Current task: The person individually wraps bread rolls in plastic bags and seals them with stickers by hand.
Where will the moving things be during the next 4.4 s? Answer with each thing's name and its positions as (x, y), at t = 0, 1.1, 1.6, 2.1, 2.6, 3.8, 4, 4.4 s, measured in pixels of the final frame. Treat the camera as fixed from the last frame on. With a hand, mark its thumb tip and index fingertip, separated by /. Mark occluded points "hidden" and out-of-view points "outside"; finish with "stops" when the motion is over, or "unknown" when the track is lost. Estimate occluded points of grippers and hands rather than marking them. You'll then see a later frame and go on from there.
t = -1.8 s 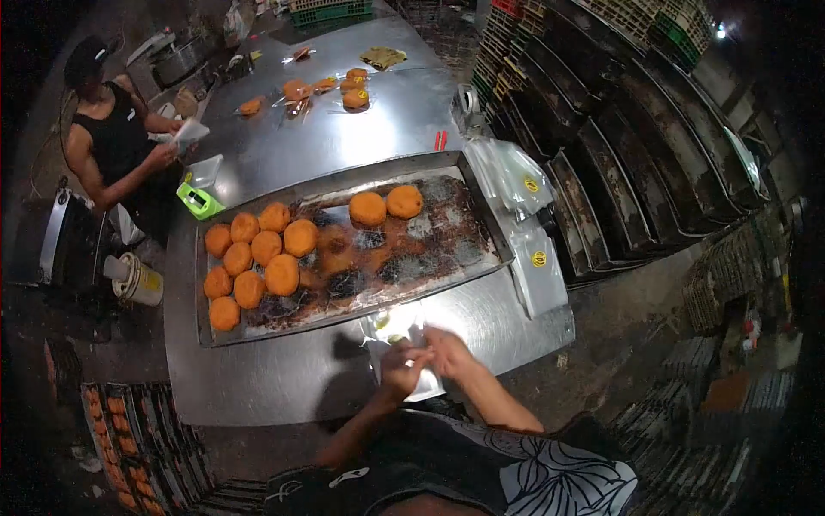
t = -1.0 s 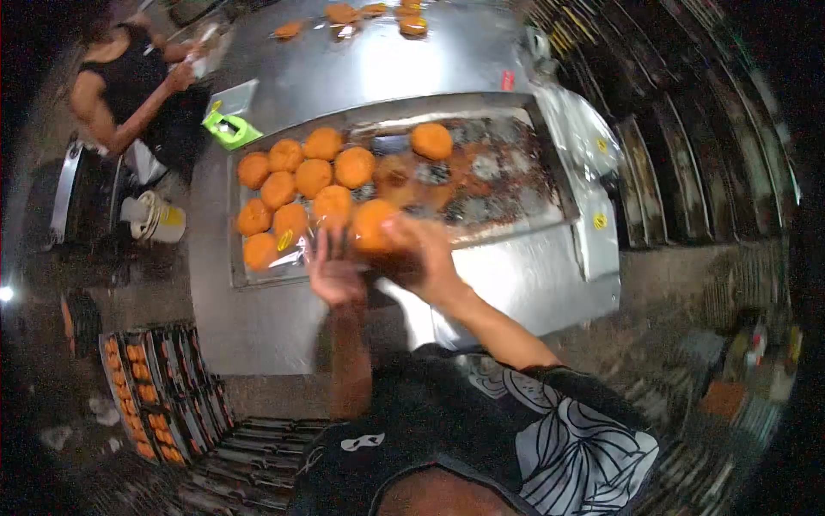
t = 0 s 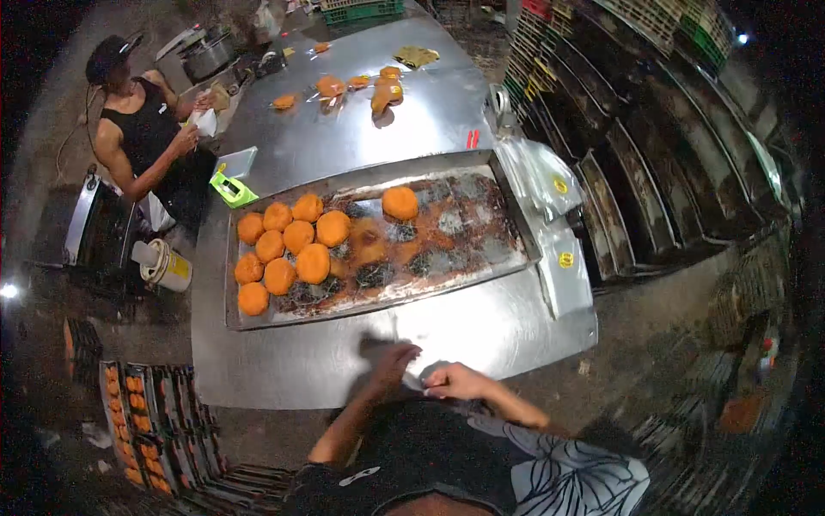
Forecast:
round orange bread roll: (313, 263) (313, 263) (299, 299) (374, 318) (348, 302) (353, 105) stops
clear plastic bag with yellow label: (419, 361) (309, 300) (271, 307) (352, 264) (337, 289) (353, 105) stops
clear plastic bag with yellow label: hidden hidden hidden hidden hidden (409, 336) (368, 285) (268, 311)
left hand: (421, 356)/(422, 354) (265, 316)/(271, 303) (239, 316)/(242, 306) (331, 295)/(325, 273) (365, 327)/(371, 312) (441, 348)/(439, 347) (355, 312)/(356, 295) (245, 304)/(249, 288)
right hand: (430, 383)/(427, 381) (286, 302)/(279, 298) (278, 298)/(298, 273) (359, 310)/(389, 283) (356, 311)/(377, 282) (450, 326)/(437, 321) (390, 291)/(372, 283) (375, 217)/(381, 195)

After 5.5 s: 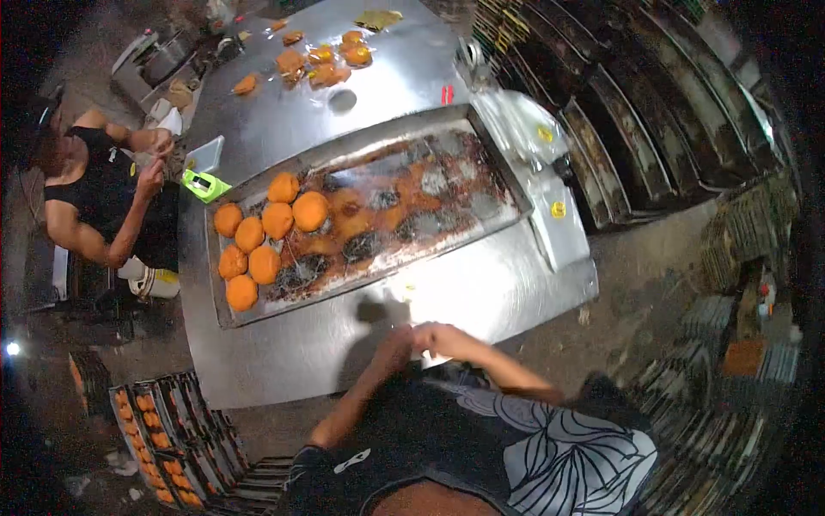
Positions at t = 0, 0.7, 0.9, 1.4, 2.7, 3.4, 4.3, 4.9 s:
round orange bread roll: (309, 212) (309, 212) (309, 212) (309, 212) (332, 87) (315, 84) stops
round orange bread roll: (277, 219) (277, 219) (277, 219) (277, 219) (277, 219) (277, 219) (349, 264) (342, 64)
clear plastic bag with yellow label: (415, 313) (428, 313) (427, 323) (271, 310) (332, 84) (315, 84) stops
clear plastic bag with yellow label: hidden hidden hidden hidden (401, 313) (401, 283) (334, 255) (343, 65)
left hand: (416, 341)/(415, 341) (424, 327)/(423, 320) (428, 331)/(425, 328) (233, 309)/(238, 294) (425, 350)/(424, 340) (440, 323)/(431, 311) (348, 308)/(336, 282) (413, 333)/(416, 334)
right hand: (415, 344)/(412, 343) (423, 339)/(424, 335) (426, 330)/(426, 322) (259, 283)/(257, 268) (354, 248)/(363, 206) (440, 268)/(426, 266) (346, 292)/(371, 249) (424, 357)/(425, 356)

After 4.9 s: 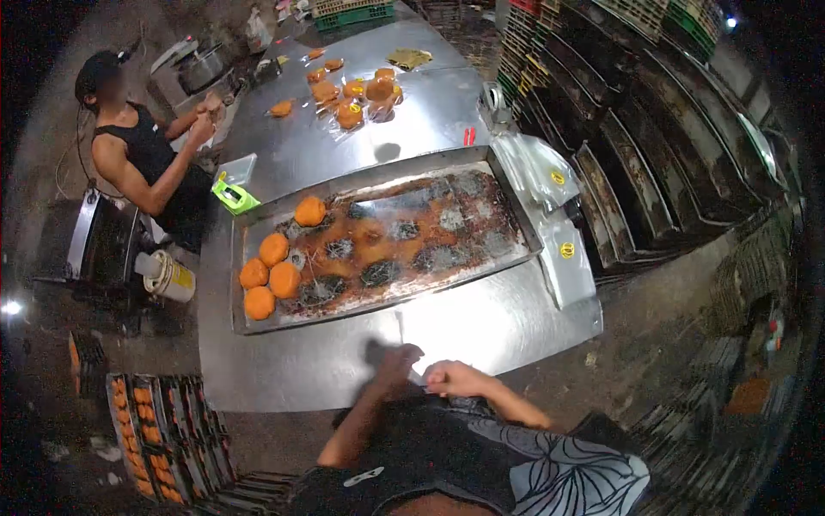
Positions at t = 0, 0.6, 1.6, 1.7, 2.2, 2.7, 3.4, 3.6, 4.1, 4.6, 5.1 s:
round orange bread roll: (284, 279) (284, 279) (295, 321) (313, 312) (375, 100) (379, 104) (379, 104) (379, 104) hidden hidden hidden
round orange bread roll: (309, 212) (309, 212) (309, 212) (309, 212) (309, 212) (309, 212) (317, 212) (319, 227) (327, 307) (369, 109) (356, 124)
clear plastic bag with yellow label: (423, 355) (420, 329) (272, 315) (305, 307) (381, 101) (379, 104) (379, 104) (379, 104) hidden hidden hidden
clear plastic bag with yellow label: hidden hidden hidden hidden (431, 344) (440, 346) (269, 332) (244, 353) (320, 309) (372, 111) (356, 124)
left hand: (421, 357)/(424, 359) (391, 329)/(390, 323) (239, 321)/(246, 301) (266, 316)/(279, 292) (425, 366)/(428, 359) (425, 352)/(423, 351) (233, 316)/(234, 305) (211, 332)/(216, 323) (298, 303)/(315, 283) (432, 375)/(434, 366) (440, 363)/(439, 360)
right hand: (429, 378)/(430, 378) (400, 333)/(398, 333) (277, 332)/(261, 292) (287, 330)/(291, 274) (336, 242)/(339, 219) (428, 357)/(440, 358) (288, 246)/(293, 218) (290, 243)/(294, 219) (308, 309)/(318, 254) (375, 289)/(374, 264) (443, 367)/(443, 358)

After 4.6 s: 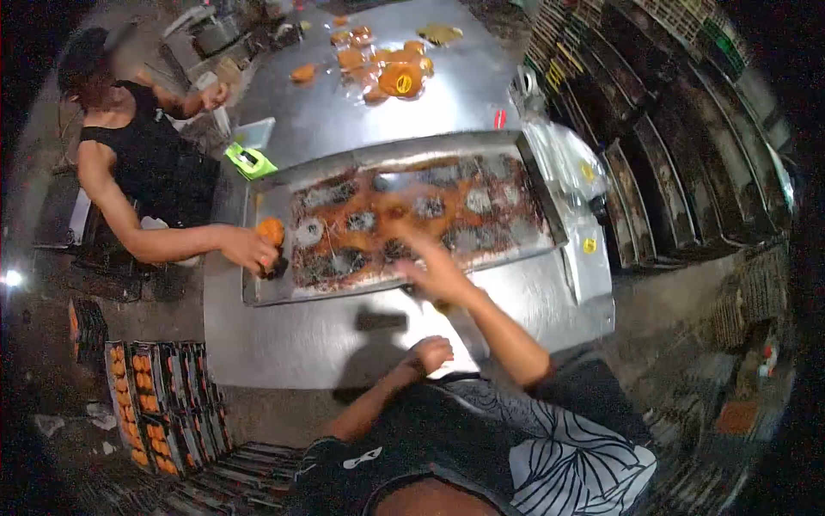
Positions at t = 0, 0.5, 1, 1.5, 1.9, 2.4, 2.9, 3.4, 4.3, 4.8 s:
round orange bread roll: (401, 80) (385, 94) (385, 94) (385, 94) (385, 94) hidden hidden hidden hidden hidden
round orange bread roll: (269, 232) (269, 232) (269, 232) (259, 297) (281, 315) (317, 345) (317, 345) (278, 348) hidden hidden
clear plastic bag with yellow label: (402, 83) (385, 94) (385, 94) (385, 94) (385, 94) hidden hidden hidden hidden hidden
clear plastic bag with yellow label: (445, 333) (451, 333) (291, 315) (231, 368) (277, 316) (321, 348) (321, 348) (291, 339) hidden hidden
left hand: (448, 359)/(452, 350) (462, 349)/(460, 345) (245, 339)/(245, 327) (188, 378)/(189, 367) (237, 352)/(238, 327) (339, 412)/(345, 394) (319, 470)/(315, 470) (305, 460)/(306, 456) outside outside
right hand: (406, 269)/(407, 243) (465, 353)/(465, 344) (263, 300)/(263, 305) (233, 303)/(241, 275) (238, 346)/(248, 300) (318, 216)/(323, 216) (321, 431)/(309, 418) (282, 378)/(281, 377) unknown

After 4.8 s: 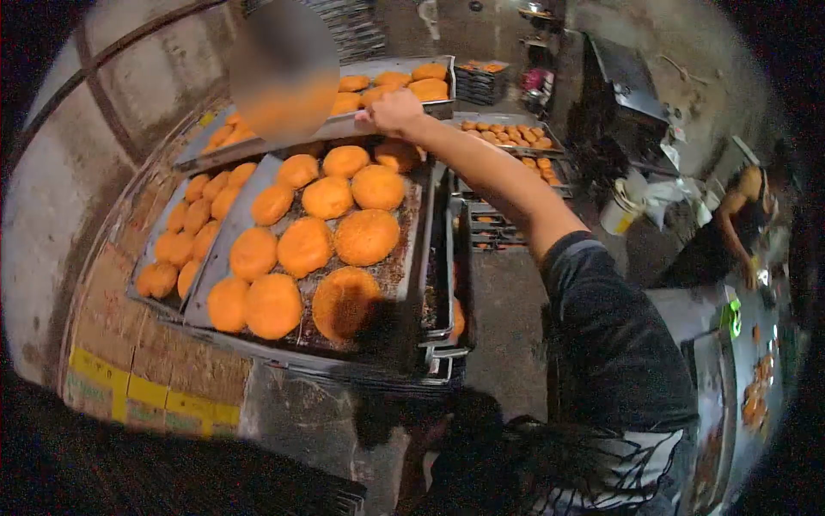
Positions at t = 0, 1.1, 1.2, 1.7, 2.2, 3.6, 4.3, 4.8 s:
round orange bread roll: hidden (707, 470) (708, 481) (698, 487) (710, 484) (710, 484) (710, 484) (704, 474)
round orange bread roll: hidden (654, 411) (666, 412) (698, 415) (709, 434) stops
metal baking tray of rolls: (338, 106) (674, 416) (686, 421) (705, 411) (707, 427) (704, 416) stops
clear plastic bag with yellow label: hidden hidden hidden hidden (646, 476) (656, 485) (687, 403) (685, 388)
left hand: (438, 416)/(438, 414) (694, 391)/(703, 388) (704, 397)/(710, 399) (695, 417)/(694, 424) (659, 487)/(661, 486) (689, 492)/(687, 492) (720, 427)/(717, 425) (721, 404)/(720, 406)
right hand: (360, 120)/(383, 118) (695, 508)/outside (697, 510)/outside (700, 480)/(696, 495) (689, 493)/(692, 494) (678, 502)/(678, 499) (709, 483)/(705, 492) (702, 477)/(712, 476)

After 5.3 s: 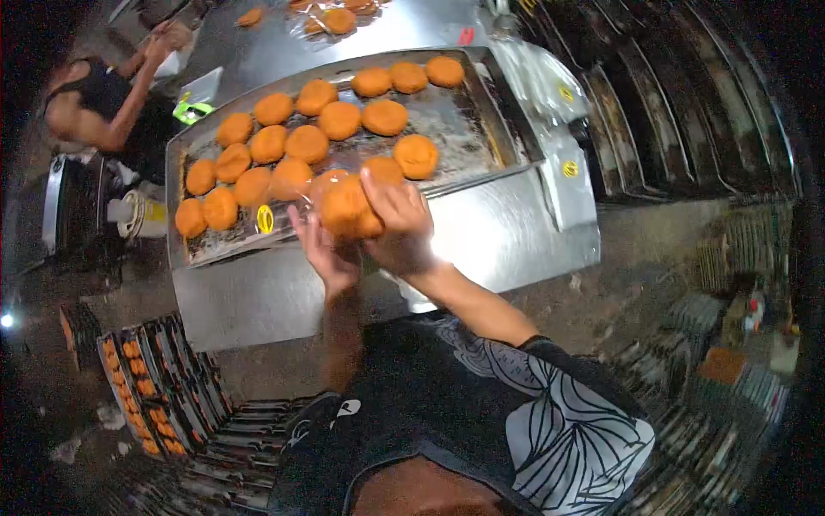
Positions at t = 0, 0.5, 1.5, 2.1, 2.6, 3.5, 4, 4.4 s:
round orange bread roll: (352, 208) (378, 178) (337, 20) stops
round orange bread roll: (352, 152) (352, 152) (352, 152) (310, 200) (399, 207) (385, 182) (381, 190) (361, 196)
clear plastic bag with yellow label: (289, 217) (381, 176) (337, 20) stops
clear plastic bag with yellow label: hidden (419, 261) (365, 185) (242, 221) (309, 162) (290, 153) (306, 170) (339, 184)
left hand: (321, 230)/(293, 207) (419, 272)/(417, 259) (386, 244)/(376, 227) (247, 233)/(249, 204) (298, 183)/(312, 160) (333, 170)/(324, 148) (369, 198)/(343, 156) (355, 205)/(380, 193)
right hand: (364, 233)/(359, 192) (396, 166)/(398, 162) (401, 188)/(378, 192) (305, 211)/(324, 148) (395, 212)/(407, 171) (381, 173)/(398, 141) (389, 186)/(422, 154) (375, 209)/(392, 169)

